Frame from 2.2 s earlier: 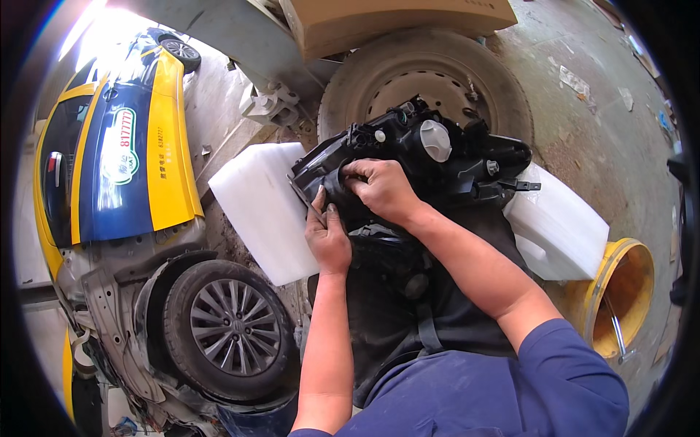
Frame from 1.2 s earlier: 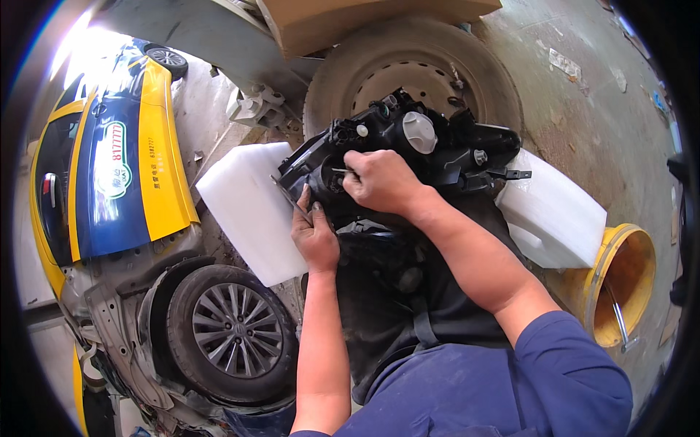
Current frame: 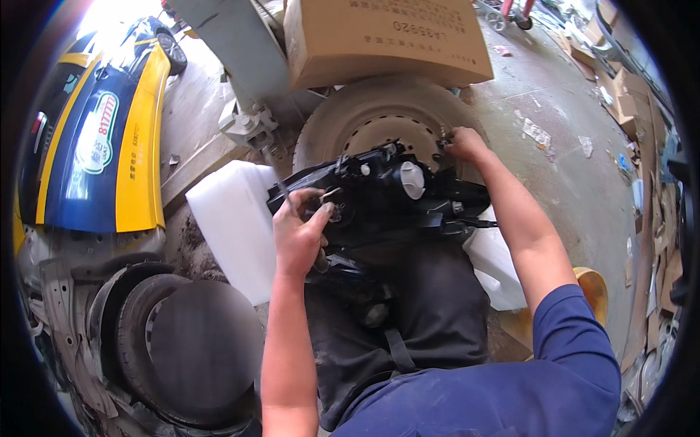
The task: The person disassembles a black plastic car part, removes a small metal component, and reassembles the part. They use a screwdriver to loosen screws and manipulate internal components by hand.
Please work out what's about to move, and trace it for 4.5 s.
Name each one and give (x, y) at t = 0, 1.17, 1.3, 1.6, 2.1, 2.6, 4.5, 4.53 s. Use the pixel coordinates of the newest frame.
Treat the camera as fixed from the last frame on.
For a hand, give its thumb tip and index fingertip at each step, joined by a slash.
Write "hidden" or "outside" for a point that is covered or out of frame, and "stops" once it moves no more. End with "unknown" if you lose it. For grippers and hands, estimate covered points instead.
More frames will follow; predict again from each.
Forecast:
black headlight assembly: (381, 197) (384, 203) (381, 203) (386, 198) (389, 189) (392, 190) (373, 184) (372, 184)
long screwdriver: (287, 197) (300, 148) stops
metal headlight bulb with cable: (444, 140) (488, 132) (435, 193) (376, 231) (359, 210) (345, 207) stops
left hand: (327, 204)/(322, 195) (313, 159)/(306, 170) (313, 158)/(305, 171) (313, 160)/(305, 170) (315, 160)/(307, 164) (312, 159)/(304, 170) (318, 160)/(308, 170) (318, 160)/(308, 170)
right hand: (448, 146)/(451, 138) (493, 127)/(479, 117) (444, 174)/(423, 169) (374, 221)/(362, 222) (376, 214)/(367, 199) (364, 209)/(354, 202) (355, 217)/(349, 208) (355, 218)/(349, 208)

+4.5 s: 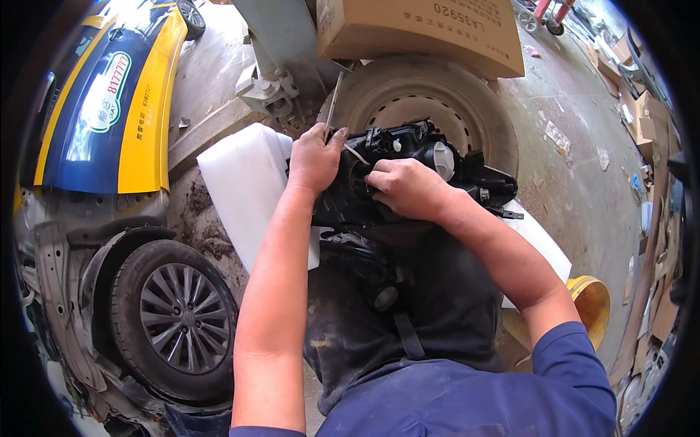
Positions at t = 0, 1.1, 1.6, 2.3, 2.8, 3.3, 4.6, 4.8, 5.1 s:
black headlight assembly: (399, 162) (404, 162) (406, 162) (405, 163) (405, 161) (405, 164) (411, 169) stops
long screwdriver: (329, 113) (331, 115) (333, 111) (335, 110) (334, 110) (334, 110) (326, 181) (324, 186) (319, 193)
left hand: (345, 130)/(333, 140) (346, 129)/(333, 141) (345, 129)/(333, 138) (347, 128)/(334, 139) (346, 127)/(334, 138) (346, 128)/(334, 139) (365, 201)/(357, 190) (364, 201)/(362, 192) (359, 194)/(364, 190)
right hand: (378, 195)/(373, 184) (366, 196)/(374, 184) (367, 193)/(379, 180) (364, 192)/(380, 180) (369, 194)/(368, 179) (371, 193)/(370, 174) (390, 193)/(390, 189) (388, 190)/(383, 194) (394, 194)/(394, 190)

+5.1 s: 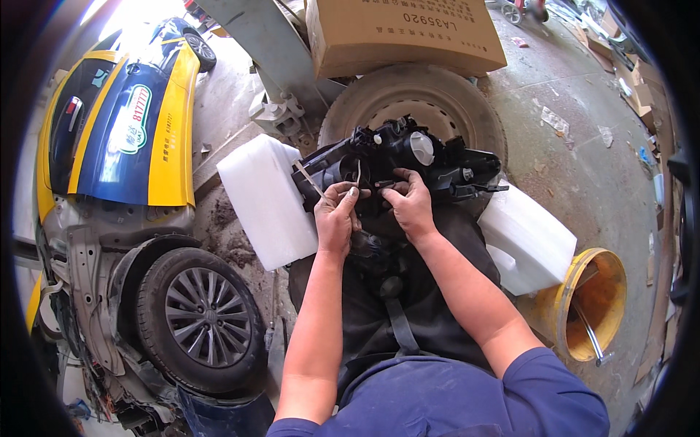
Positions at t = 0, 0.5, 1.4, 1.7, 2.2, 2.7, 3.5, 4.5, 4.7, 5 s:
long screwdriver: (317, 189) (325, 186) (323, 185) (324, 183) (331, 184) (326, 187) (319, 192) (330, 192) (326, 192) (335, 198)
right hand: (385, 186)/(385, 182) (373, 196)/(374, 190) (372, 199)/(372, 193) (373, 199)/(374, 192) (375, 202)/(377, 196) (375, 201)/(377, 194) (372, 201)/(375, 193) (372, 206)/(373, 198) stops

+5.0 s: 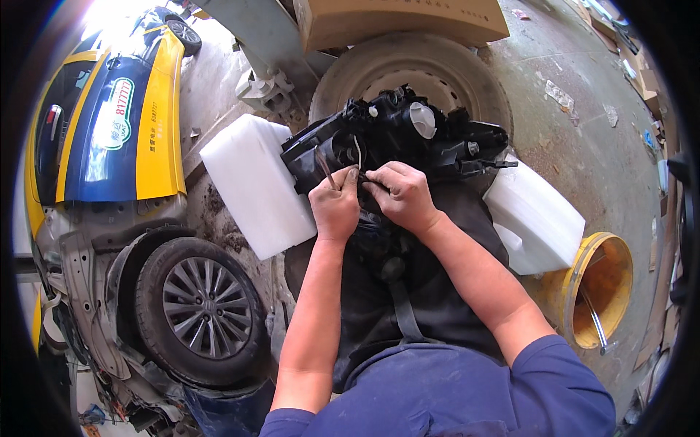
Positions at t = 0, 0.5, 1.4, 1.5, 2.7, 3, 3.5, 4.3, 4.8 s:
long screwdriver: (329, 177) (323, 175) (353, 179) (352, 178) (337, 138) (336, 143) (324, 146) (309, 140) (316, 137)
left hand: (353, 169)/(356, 168) (346, 168)/(348, 165) (357, 175)/(359, 165) (357, 174)/(359, 164) (357, 143)/(346, 143) (354, 143)/(343, 136) (343, 142)/(326, 139) (337, 151)/(324, 143) (336, 150)/(324, 143)
right hand: (369, 185)/(371, 178) (367, 178)/(370, 178) (372, 176)/(374, 182) (371, 175)/(374, 182) (370, 165)/(369, 146) (360, 160)/(363, 149) (360, 153)/(365, 139) (352, 157)/(349, 141) (351, 152)/(346, 136)

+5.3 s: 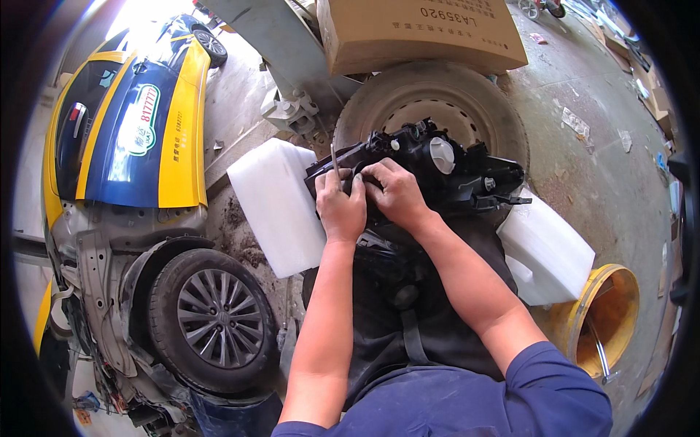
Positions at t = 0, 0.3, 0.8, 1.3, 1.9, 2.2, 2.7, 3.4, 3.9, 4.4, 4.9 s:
black headlight assembly: (416, 166) (416, 169) (415, 171) (408, 179) (408, 177) (412, 169) (414, 159) (410, 166) (413, 163) (421, 172) (417, 190)
long screwdriver: (336, 166) (345, 183) (349, 182) (328, 243) (519, 230) (538, 245) hidden hidden hidden (461, 286) (461, 286)
dirty old headlight assembly: (388, 262) (388, 262) (388, 262) (388, 262) (388, 262) (388, 262) (388, 262) (388, 262) (388, 262) (388, 262) (373, 310)
left hand: (357, 177)/(347, 173) (365, 199)/(348, 176) (363, 199)/(349, 172) (337, 224)/(348, 216) (365, 214)/(343, 183) (384, 189)/(349, 140) (374, 170)/(345, 124) (368, 174)/(338, 128) (363, 174)/(335, 134) (361, 170)/(337, 124) (364, 167)/(344, 125)
right hand: (366, 182)/(365, 176) (365, 186)/(359, 175) (368, 183)/(362, 174) (374, 286)/(373, 268) (504, 234)/(505, 235) (528, 271)/(532, 274) (466, 315)/(473, 310) (439, 289)/(445, 280) (476, 307)/(482, 298) (493, 307)/(500, 300) (467, 323)/(468, 309)

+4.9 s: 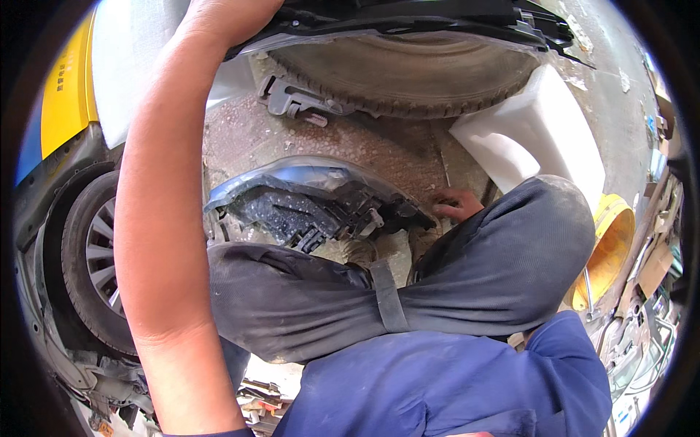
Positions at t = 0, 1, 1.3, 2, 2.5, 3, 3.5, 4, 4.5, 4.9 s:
black headlight assembly: (394, 16) (393, 7) (400, 3) outside outside outside outside outside outside outside
dirty old headlight assembly: (317, 204) (297, 177) (306, 189) (297, 218) stops
round grey plastic cap: hidden hidden hidden hidden hidden hidden hidden hidden (492, 142) outside
left hand: outside outside outside outside outside (300, 1)/outside (299, 3)/outside (300, 8)/outside (306, 10)/outside (312, 12)/outside
right hand: (436, 211)/(435, 193) (413, 202)/(424, 205) (412, 205)/(422, 195) (347, 135)/(321, 123) (348, 130)/(328, 115) (340, 129)/(335, 111) (362, 136)/(346, 122) (360, 141)/(350, 129) (475, 150)/(487, 121) (386, 5)/outside

